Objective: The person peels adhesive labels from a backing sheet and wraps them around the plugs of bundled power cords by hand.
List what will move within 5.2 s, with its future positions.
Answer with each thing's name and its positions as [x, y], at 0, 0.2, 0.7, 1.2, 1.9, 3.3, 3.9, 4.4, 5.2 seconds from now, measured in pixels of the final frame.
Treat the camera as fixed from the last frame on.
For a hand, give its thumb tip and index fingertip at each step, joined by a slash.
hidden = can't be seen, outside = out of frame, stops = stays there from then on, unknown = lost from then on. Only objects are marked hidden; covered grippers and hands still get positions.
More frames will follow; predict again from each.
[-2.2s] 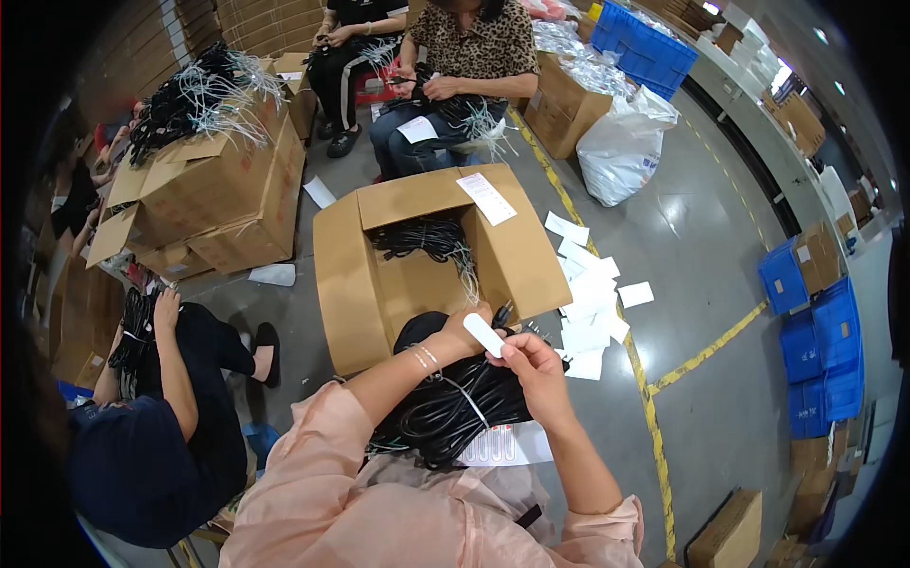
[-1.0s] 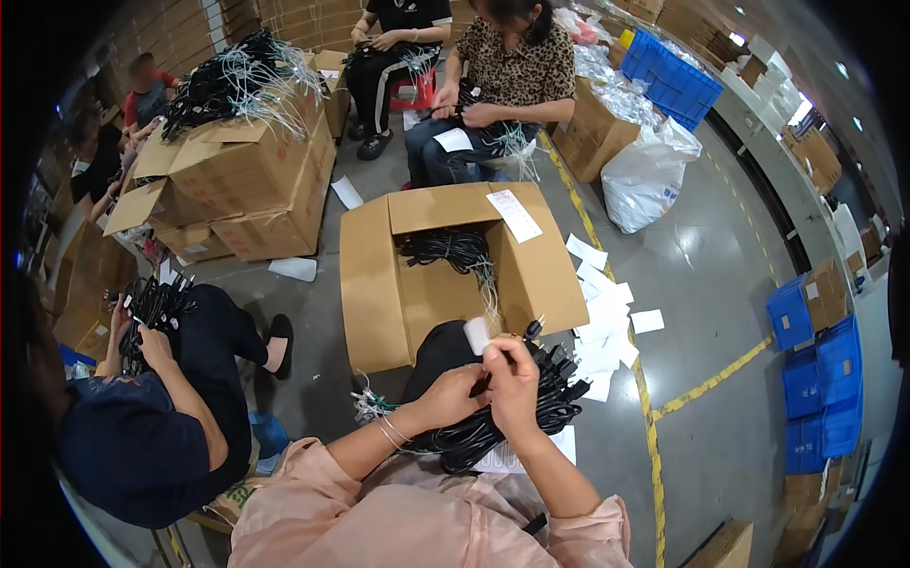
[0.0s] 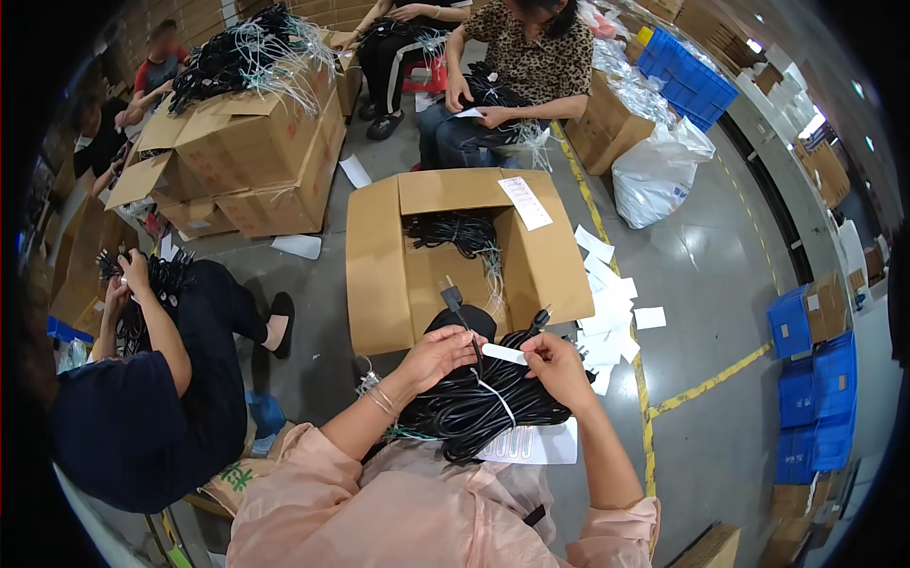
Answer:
bundle of black power cords: [486, 400] [481, 401] [482, 401] [484, 401] [480, 405] [465, 404] [497, 399] [534, 390] [566, 395]
white adhesive label: [505, 354] [490, 356] [488, 356] [484, 357] [483, 359] [485, 365] [488, 366] [475, 356] [498, 359]
left hand: [465, 333]/[476, 336] [474, 334]/[482, 338] [485, 332]/[489, 338] [488, 336]/[490, 340] [487, 335]/[492, 341] [476, 366]/[481, 364] [495, 369]/[488, 364] [483, 360]/[475, 364] [527, 403]/[525, 397]
right hand: [526, 356]/[524, 350] [514, 354]/[513, 350] [509, 353]/[509, 349] [504, 362]/[510, 360] [505, 372]/[508, 369] [502, 348]/[510, 351] [500, 345]/[514, 354] [571, 349]/[574, 344] [539, 453]/[542, 450]

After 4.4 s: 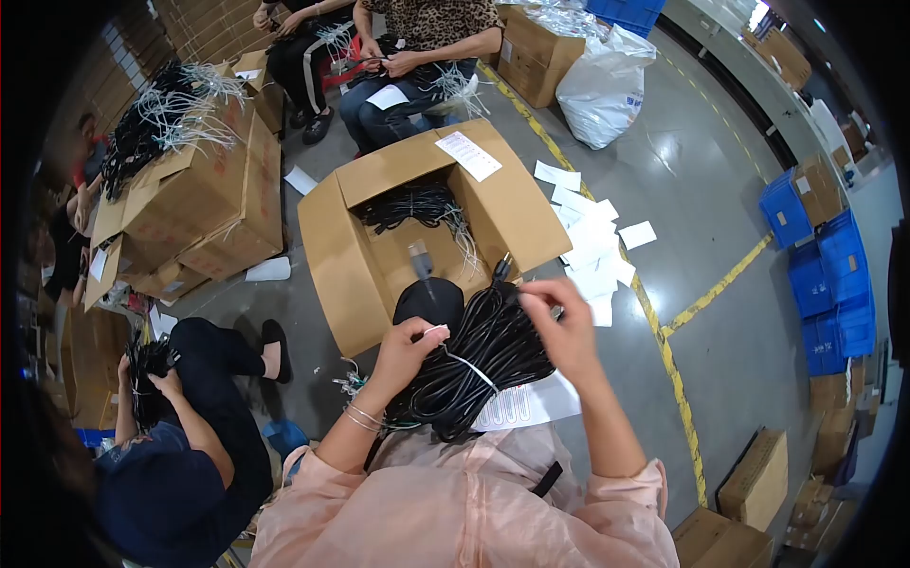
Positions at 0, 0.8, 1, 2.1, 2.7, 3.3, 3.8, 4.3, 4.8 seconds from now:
bundle of black power cords: [472, 364] [503, 360] stops
white label backing sheet: [526, 402] [535, 391] [567, 393] [556, 416] [558, 411] [553, 406] [539, 408] [538, 411] [525, 403]
white adhesive label: hidden hidden hidden hidden hidden hidden [520, 401] [485, 343] [508, 335]
left hand: [444, 333]/[439, 339] [492, 370]/[489, 364] [543, 427]/[544, 413] [530, 436]/[534, 425] [533, 434]/[538, 421] [530, 431]/[534, 423] [512, 396]/[514, 394] [454, 333]/[465, 333] [476, 318]/[484, 319]
right hand: [526, 299]/[529, 292] [538, 413]/[541, 408] [557, 418]/[560, 409] [544, 434]/[548, 423] [540, 430]/[544, 419] [541, 431]/[544, 416] [541, 435]/[543, 421] [547, 435]/[546, 428] [587, 377]/[594, 367]

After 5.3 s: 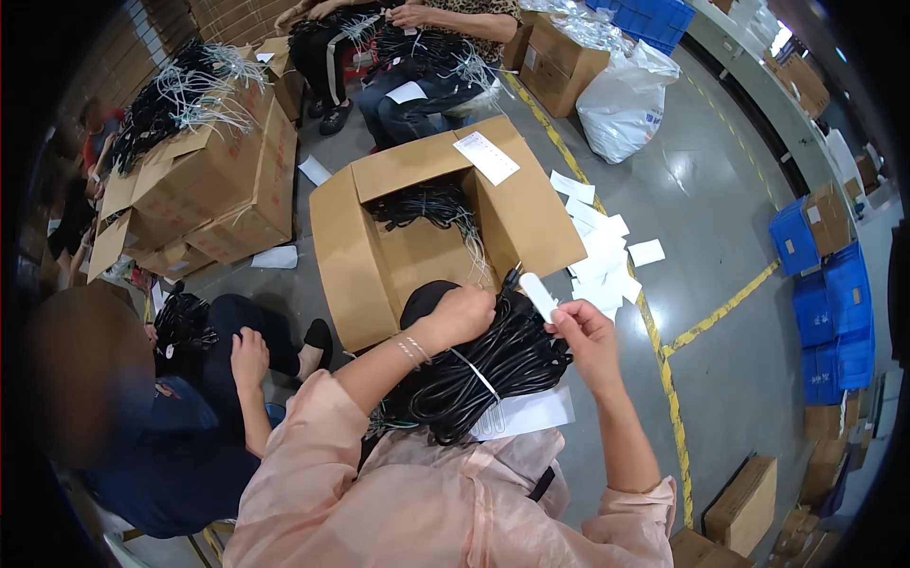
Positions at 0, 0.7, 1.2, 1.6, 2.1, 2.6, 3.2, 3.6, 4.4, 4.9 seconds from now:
bundle of black power cords: [481, 369] [467, 377] [463, 378] [465, 377] [466, 376] [468, 377] [469, 377] [467, 379] [470, 378] [478, 372]
white adhesive label: [539, 297] [477, 315] [481, 313] [469, 315] [466, 317] [466, 318] [465, 319] [465, 319] [472, 323] hidden
left hand: [493, 311]/[486, 302] [457, 294]/[464, 301] [444, 289]/[458, 300] [460, 291]/[467, 302] [463, 289]/[469, 303] [464, 289]/[470, 301] [463, 293]/[467, 303] [462, 318]/[465, 314] [464, 329]/[464, 325] [461, 323]/[450, 321]
right hand: [556, 313]/[551, 314] [501, 316]/[503, 318] [498, 311]/[501, 309] [489, 312]/[490, 310] [489, 312]/[489, 313] [487, 316]/[490, 314] [485, 324]/[495, 323] [475, 324]/[484, 323] [476, 327]/[483, 326] [485, 285]/[501, 281]

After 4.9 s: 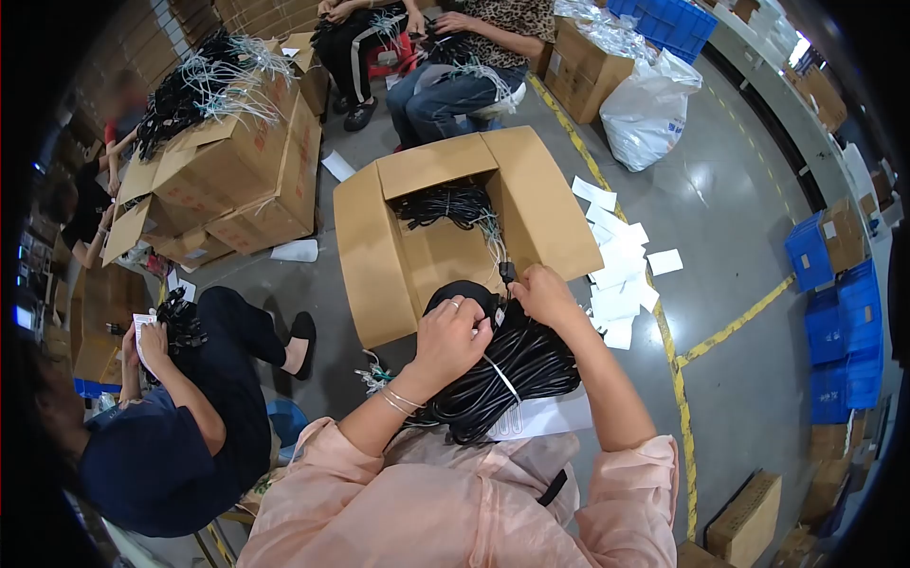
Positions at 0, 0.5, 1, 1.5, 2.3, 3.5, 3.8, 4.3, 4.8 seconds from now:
bundle of black power cords: [500, 372] [506, 367] [513, 375] [504, 366] [526, 357] stops
white label backing sheet: [542, 416] [542, 416] [542, 416] [542, 416] [600, 421] [561, 422] [562, 414] stops
white adhesive label: hidden hidden hidden hidden hidden [556, 410] [549, 407] [565, 423] [590, 299]
left hand: [486, 322]/[475, 320] [506, 317]/[493, 313] [512, 321]/[496, 320] [490, 311]/[474, 319] [584, 408]/[590, 381] [539, 400]/[536, 398] [529, 395]/[526, 393] [548, 416]/[543, 410] [524, 468]/[538, 446]
right hand: [510, 287]/[525, 283] [504, 282]/[515, 292] [514, 281]/[525, 291] [579, 434]/[587, 422] [592, 456]/[593, 436] [557, 439]/[555, 450] [568, 458]/[577, 477] [577, 425]/[573, 422] [601, 311]/[598, 296]

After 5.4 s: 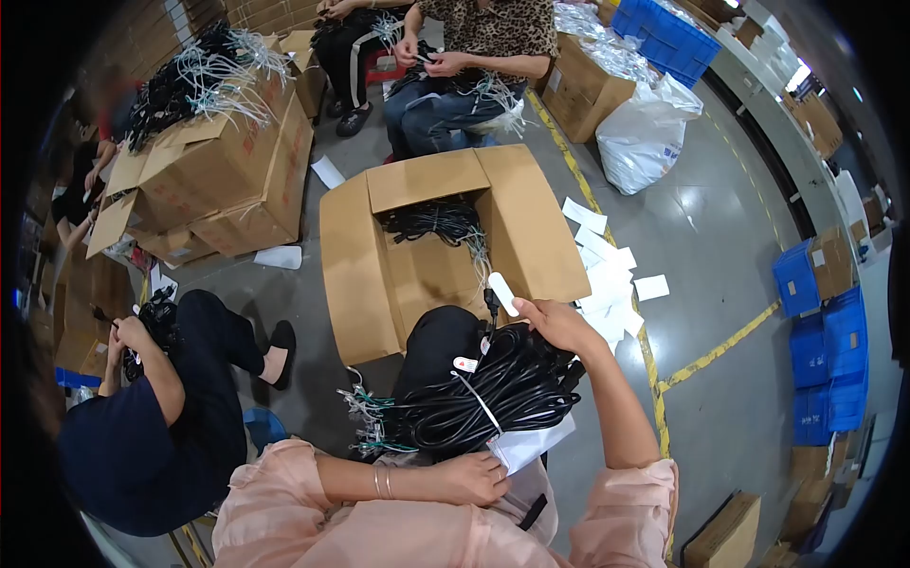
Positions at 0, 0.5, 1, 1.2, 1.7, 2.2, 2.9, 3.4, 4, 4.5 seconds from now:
bundle of black power cords: [481, 390] [474, 400] [474, 401] [473, 404] stops
white adhesive label: [503, 294] [486, 264] [512, 279] [479, 334] [484, 347] [469, 354] [468, 358] [467, 359] stops
left hand: [496, 497]/[501, 478] [487, 363]/[491, 358] [463, 350]/[473, 358] [456, 338]/[469, 344] [446, 333]/[458, 343] [459, 329]/[467, 342] [465, 327]/[469, 341] [464, 330]/[468, 340] [455, 362]/[457, 357] [455, 364]/[457, 361]
right hand: [516, 303]/[532, 320] [493, 278]/[488, 292] [523, 292]/[493, 306] [494, 338]/[491, 336] [497, 340]/[497, 343] [486, 346]/[486, 347] [483, 351]/[489, 349] [487, 361]/[493, 359] [470, 363]/[474, 359] [465, 361]/[469, 359]

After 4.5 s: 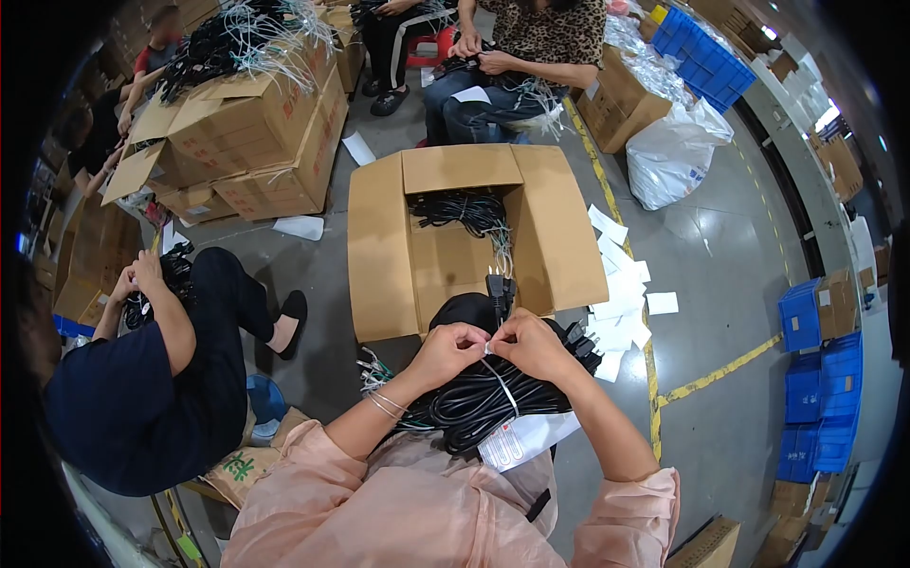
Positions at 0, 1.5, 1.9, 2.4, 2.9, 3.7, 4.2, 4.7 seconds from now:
bundle of black power cords: [498, 393] [523, 385] [523, 385] [540, 384] [540, 384] [540, 384] [540, 384] [543, 376]
white label backing sheet: [529, 436] [529, 436] [540, 431] [589, 429] [600, 437] [545, 433] stops
white adhesive label: [489, 346] [493, 342] [499, 344] [508, 345] [508, 345] [508, 345] [508, 345] hidden
white adhesive label: hidden hidden hidden hidden hidden [559, 435] [554, 435] [583, 303]
left hand: [483, 349]/[484, 346] [499, 349]/[480, 350] [495, 341]/[480, 344] [546, 463]/[554, 446] [550, 466]/[551, 456] [547, 424]/[546, 421] [547, 425]/[548, 421] [529, 386]/[533, 364]
right hand: [494, 347]/[498, 345] [594, 339]/[593, 341] [551, 445]/[552, 455] [577, 446]/[571, 451] [555, 452]/[554, 455] [530, 454]/[526, 464] [570, 445]/[565, 439] [599, 321]/[599, 319]

